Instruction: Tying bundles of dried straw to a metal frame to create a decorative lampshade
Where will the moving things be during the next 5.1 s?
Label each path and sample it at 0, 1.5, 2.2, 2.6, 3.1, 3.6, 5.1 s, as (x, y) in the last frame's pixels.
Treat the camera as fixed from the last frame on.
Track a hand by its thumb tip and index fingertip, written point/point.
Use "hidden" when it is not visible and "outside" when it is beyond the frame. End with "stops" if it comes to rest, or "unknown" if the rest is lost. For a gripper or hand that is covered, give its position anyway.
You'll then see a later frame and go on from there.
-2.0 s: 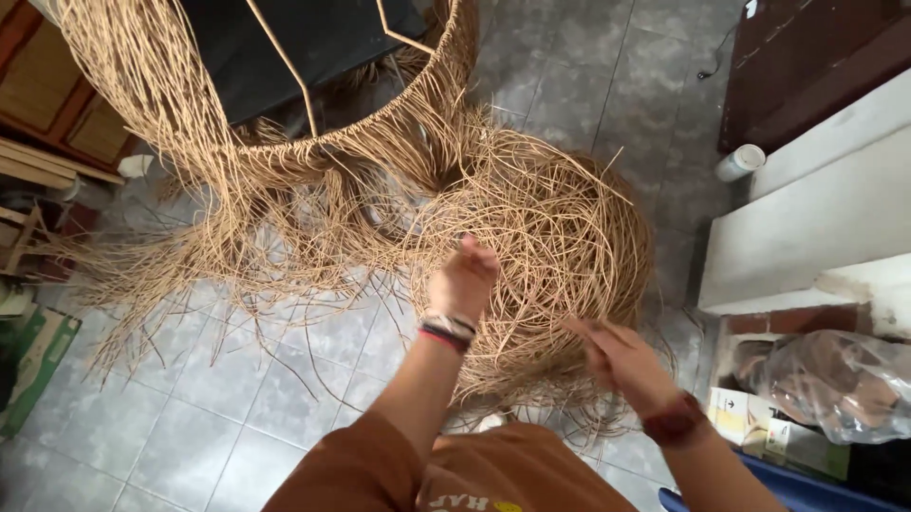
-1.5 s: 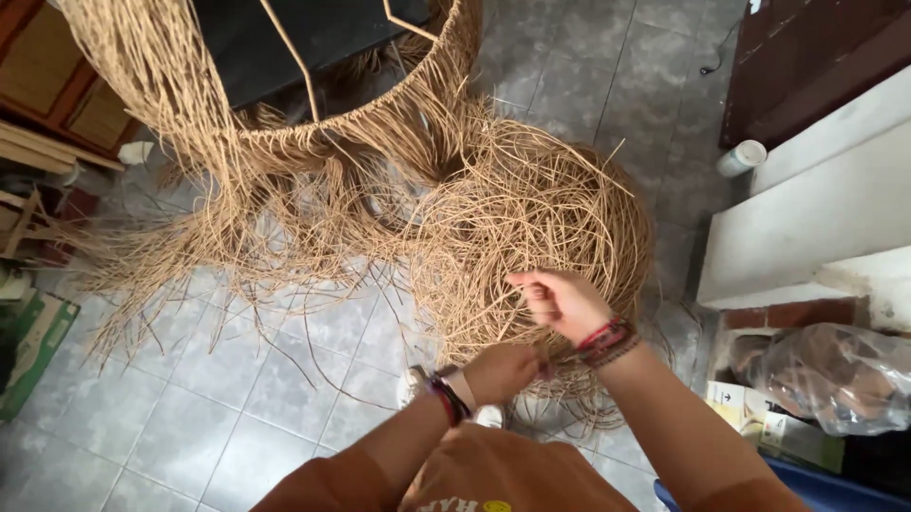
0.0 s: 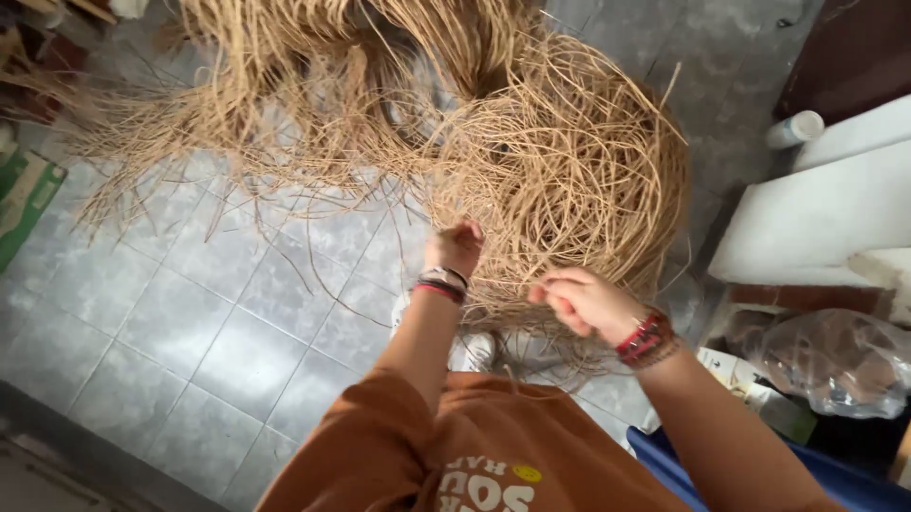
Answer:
dried straw strand: (512, 262) (454, 258) (275, 142) (228, 91) (234, 100) (232, 129) outside
left hand: (477, 233)/(489, 237) (403, 208)/(427, 192) (243, 91)/(277, 115) (182, 32)/(220, 64) (219, 113)/(199, 47) (227, 151)/(200, 75) (290, 8)/outside
right hand: (547, 285)/(536, 291) (480, 272)/(470, 299) (304, 171)/(286, 208) (276, 129)/(269, 161) (262, 116)/(262, 120) (261, 126)/(269, 140) outside

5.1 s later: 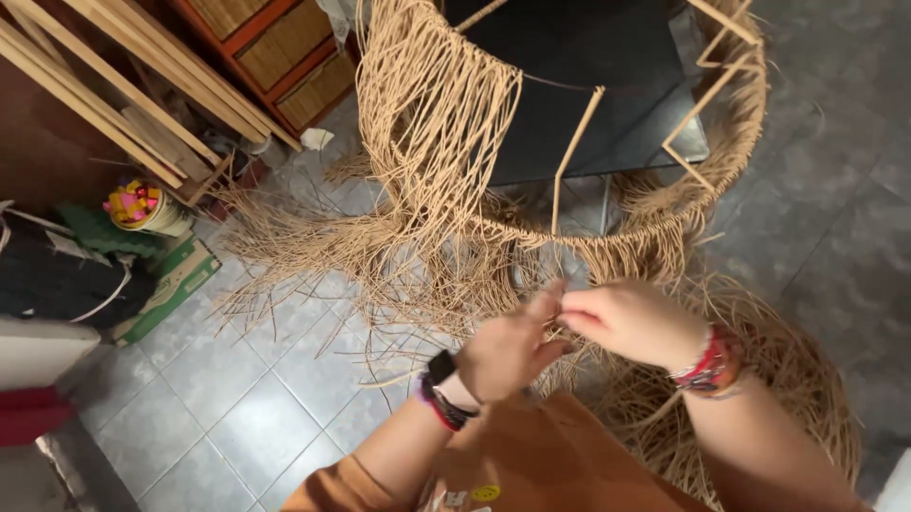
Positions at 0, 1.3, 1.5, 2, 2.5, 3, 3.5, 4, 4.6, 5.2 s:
dried straw strand: (555, 319) (513, 196) (529, 168) (538, 151) (540, 43) (560, 115) (573, 124) (568, 119) (552, 126) (555, 130)
left hand: (554, 334)/(549, 282) (520, 201)/(520, 187) (513, 179)/(518, 166) (496, 159)/(500, 156) (553, 143)/(560, 116) (556, 157)/(557, 161) (568, 114)/(571, 111) (567, 153)/(565, 137) (542, 174)/(556, 164) (570, 212)/(570, 224)
right hand: (579, 313)/(562, 306) (532, 192)/(519, 189) (570, 164)/(549, 157) (598, 150)/(584, 148) (585, 60)/(570, 54) (576, 111)/(574, 76) (579, 141)/(581, 134) (579, 130)/(569, 132) (561, 126)/(560, 125) (555, 127)/(551, 124)

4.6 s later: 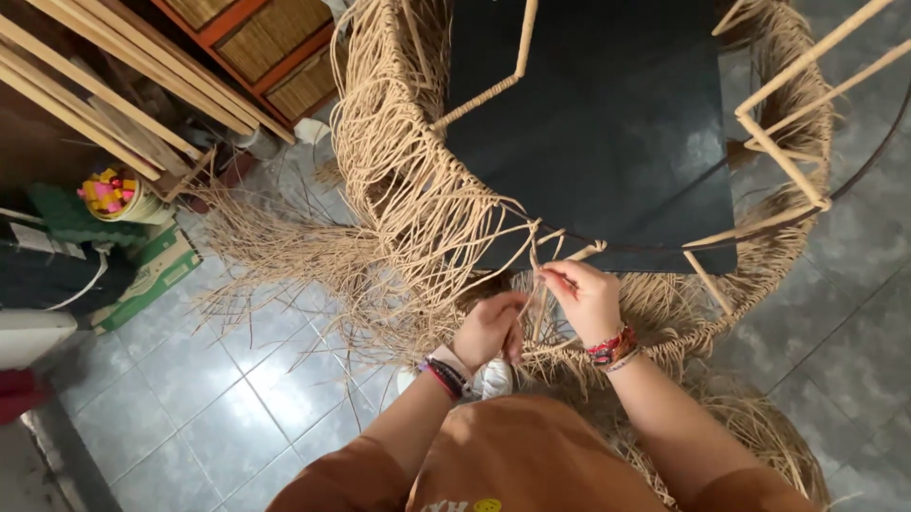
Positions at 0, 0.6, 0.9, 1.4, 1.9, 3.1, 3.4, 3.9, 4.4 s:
dried straw strand: (535, 259) (537, 270) (533, 262) (530, 265) (526, 256) (518, 248) (519, 248) (510, 250) (523, 241)
left hand: (517, 311)/(536, 299) (537, 380)/(536, 388) (546, 351)/(541, 366) (542, 382)/(551, 381) (528, 366)/(526, 368) (522, 346)/(509, 351) (514, 347)/(506, 353) (500, 324)/(498, 335) (528, 204)/(532, 209)
right hand: (543, 270)/(543, 268) (537, 268)/(533, 262) (537, 267)/(534, 259) (530, 264)/(528, 255) (532, 266)/(528, 256) (524, 266)/(520, 253) (522, 264)/(519, 252) (517, 266)/(512, 253) (544, 269)/(533, 264)

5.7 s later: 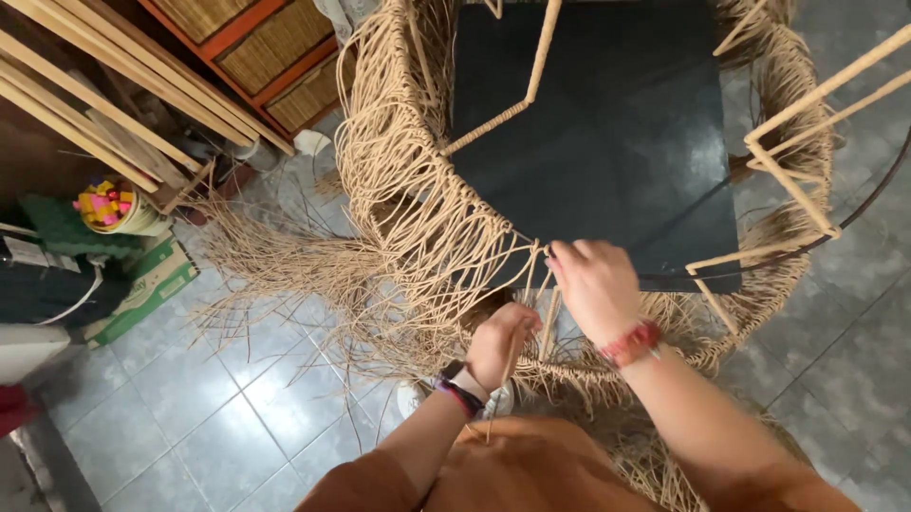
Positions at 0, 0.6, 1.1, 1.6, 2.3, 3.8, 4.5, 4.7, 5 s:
left hand: (527, 317)/(538, 322) (432, 343)/(431, 326) outside outside outside outside outside outside outside
right hand: (552, 261)/(556, 248) (549, 309)/(562, 265) outside outside outside outside outside outside outside

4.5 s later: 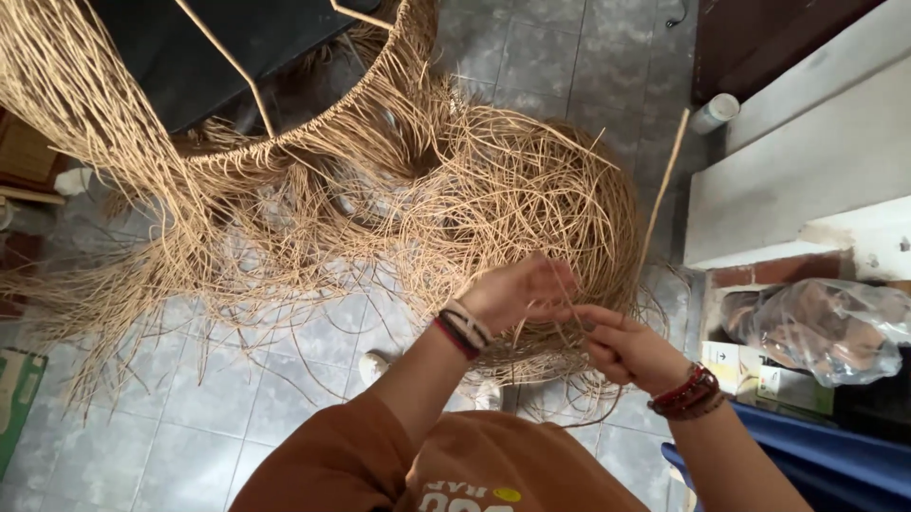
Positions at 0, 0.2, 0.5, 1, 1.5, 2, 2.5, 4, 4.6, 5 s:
dried straw strand: (572, 309) (559, 311) (551, 314) (581, 297) (556, 289) (547, 312) (587, 319) (540, 353) (570, 322) (515, 336)
left hand: (537, 250)/(563, 267) (475, 206)/(495, 204) (471, 190)/(485, 188) (496, 291)/(502, 267) (490, 272)/(485, 256) (490, 248)/(514, 249) (566, 311)/(582, 270) (523, 390)/(530, 399) (543, 392)/(547, 397) (503, 248)/(534, 247)
right hand: (592, 335)/(568, 318) (607, 356)/(588, 348) (620, 360)/(599, 372) (620, 309)/(606, 313) (595, 306)/(579, 298) (594, 348)/(574, 349) (579, 318)/(575, 349) (514, 280)/(481, 290) (551, 266)/(506, 271) (513, 360)/(520, 380)

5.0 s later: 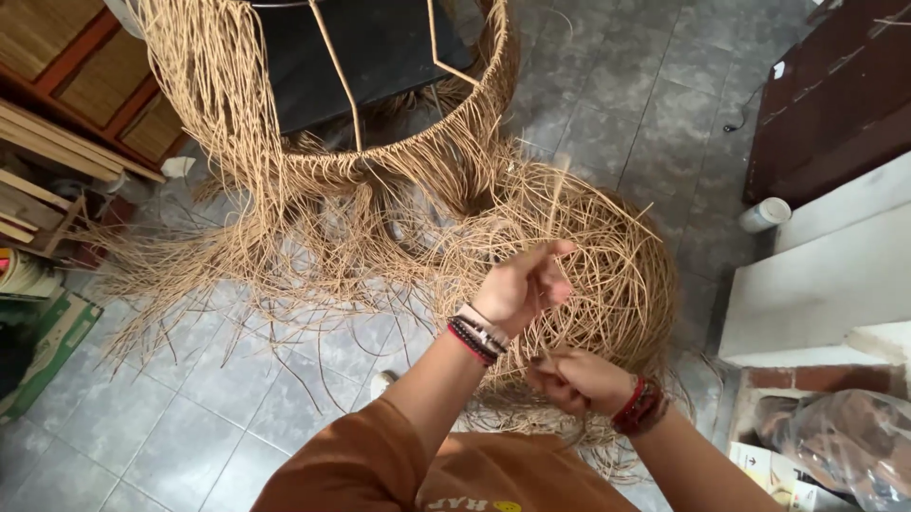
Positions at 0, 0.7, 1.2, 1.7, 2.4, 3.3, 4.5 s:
dried straw strand: (544, 334) (494, 302) (414, 245) (338, 203) (275, 195) (285, 233) (270, 135)
left hand: (548, 248)/(575, 255) (489, 299)/(501, 295) (418, 291)/(431, 309) (287, 166)/(318, 168) (202, 145)/(257, 152) (258, 260)/(246, 194) (240, 172)/(244, 173)
right hand: (537, 362)/(540, 381) (499, 277)/(476, 294) (409, 185)/(379, 190) (344, 227)/(332, 250) (320, 221)/(313, 240) (332, 233)/(335, 237) (293, 112)/(294, 119)

